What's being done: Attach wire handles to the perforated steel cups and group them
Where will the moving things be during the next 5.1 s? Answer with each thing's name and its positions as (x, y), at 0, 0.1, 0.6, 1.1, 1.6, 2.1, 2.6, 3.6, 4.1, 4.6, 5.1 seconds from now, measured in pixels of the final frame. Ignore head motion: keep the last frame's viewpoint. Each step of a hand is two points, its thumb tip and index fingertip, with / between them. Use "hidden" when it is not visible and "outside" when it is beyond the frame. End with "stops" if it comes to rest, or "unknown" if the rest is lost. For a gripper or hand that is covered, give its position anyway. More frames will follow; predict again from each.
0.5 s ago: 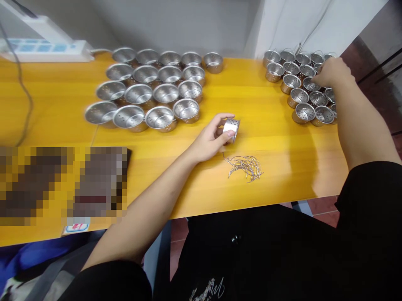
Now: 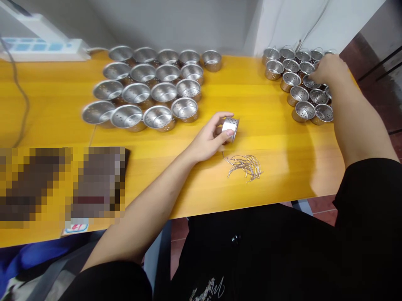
perforated steel cup: (230, 128) (230, 128) (229, 128) (229, 128) (230, 130) (232, 131) (234, 132) (233, 133) (236, 137) (237, 137) (229, 125)
curved wire handle: hidden hidden hidden (254, 127) (252, 136) (247, 140) (249, 140) (248, 137) (247, 140) (247, 139) (241, 126)
left hand: (235, 132)/(232, 117) (235, 132)/(232, 118) (233, 131)/(232, 117) (228, 126)/(232, 118) (229, 129)/(233, 118) (231, 132)/(234, 118) (230, 141)/(237, 116) (236, 142)/(241, 119) (243, 150)/(243, 125) (243, 151)/(244, 126) (233, 129)/(230, 112)

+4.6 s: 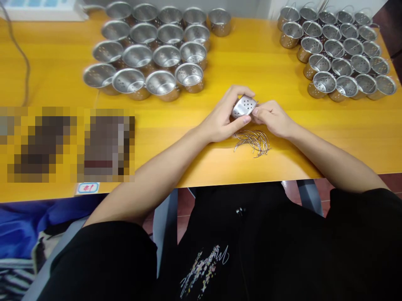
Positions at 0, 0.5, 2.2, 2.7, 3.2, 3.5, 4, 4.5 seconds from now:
perforated steel cup: (245, 108) (236, 95) (289, 53) stops
curved wire handle: (256, 109) (250, 94) hidden hidden hidden hidden hidden hidden
left hand: (251, 120)/(253, 97) (241, 98)/(238, 82) (244, 113)/(236, 83) (246, 112)/(239, 85) (246, 111)/(240, 86) (245, 110)/(240, 86) (246, 112)/(240, 87) (249, 112)/(248, 102)
right hand: (247, 105)/(266, 123) (244, 107)/(252, 95) (291, 59)/(293, 38) (301, 50)/(295, 48) (309, 41)/(305, 34) (307, 44)/(299, 40) (305, 44)/(297, 39) (271, 32)/(269, 26)

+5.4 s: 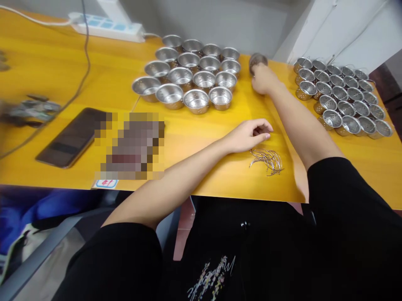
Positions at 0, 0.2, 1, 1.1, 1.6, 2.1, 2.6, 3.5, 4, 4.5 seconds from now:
perforated steel cup: (258, 64) (268, 80) (260, 117) (260, 115) (258, 114) (261, 113) (261, 111) (257, 117) stops
left hand: (269, 137)/(271, 135) (269, 136)/(271, 134) (266, 119)/(262, 106) (265, 116)/(260, 106) (259, 112)/(253, 106) (253, 114)/(253, 102) (255, 117)/(253, 102) (248, 114)/(252, 102) (251, 112)/(252, 107) (251, 112)/(253, 106)
right hand: (249, 79)/(251, 77) (264, 96)/(260, 91) (262, 129)/(257, 131) (262, 128)/(259, 131) (259, 128)/(258, 127) (260, 124)/(264, 124) (263, 121)/(259, 111) (264, 128)/(258, 126) stops

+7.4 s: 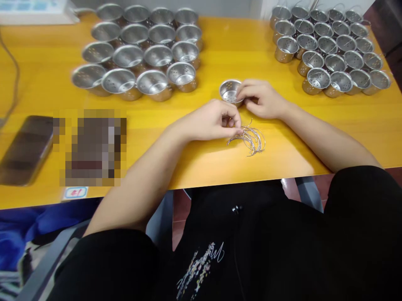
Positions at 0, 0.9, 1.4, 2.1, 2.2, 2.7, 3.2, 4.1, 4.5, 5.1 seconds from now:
curved wire handle: (244, 128) (235, 92) (237, 85) (236, 88) (237, 91) (250, 80) (252, 80) (252, 85) (252, 85) (248, 91)
left hand: (242, 135)/(235, 133) (238, 88)/(222, 92) (235, 89)/(224, 87) (236, 87)/(229, 88) (238, 89)/(229, 89) (242, 115)/(228, 77) (236, 109)/(226, 78) (236, 114)/(234, 78) (235, 115)/(235, 76) (238, 115)/(234, 73)
right hand: (243, 106)/(237, 105) (241, 94)/(236, 95) (245, 84)/(238, 95) (238, 88)/(238, 95) (237, 91)/(237, 97) (248, 73)/(253, 93) (249, 73)/(255, 97) (245, 75)/(257, 100) (245, 78)/(257, 102) (242, 84)/(253, 104)

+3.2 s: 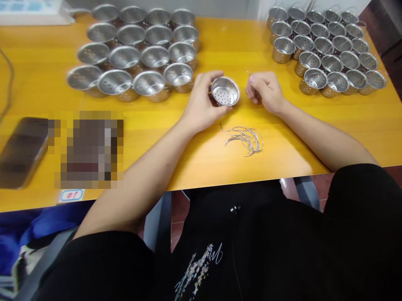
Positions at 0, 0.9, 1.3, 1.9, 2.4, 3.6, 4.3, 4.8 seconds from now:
curved wire handle: (249, 81) (249, 86) (249, 85) (246, 92) (244, 93) (242, 91) (246, 90) (242, 85)
left hand: (234, 109)/(223, 79) (234, 115)/(232, 79) (233, 115)/(232, 77) (236, 116)/(231, 74) (234, 116)/(234, 75) (236, 118)/(232, 78) (235, 116)/(232, 77) (234, 108)/(226, 69)
right hand: (246, 74)/(253, 97) (242, 76)/(254, 101) (242, 79)/(255, 102) (240, 85)/(251, 105) (240, 86)/(250, 105) (229, 84)/(244, 102) (237, 80)/(238, 81) (232, 77)/(241, 85)

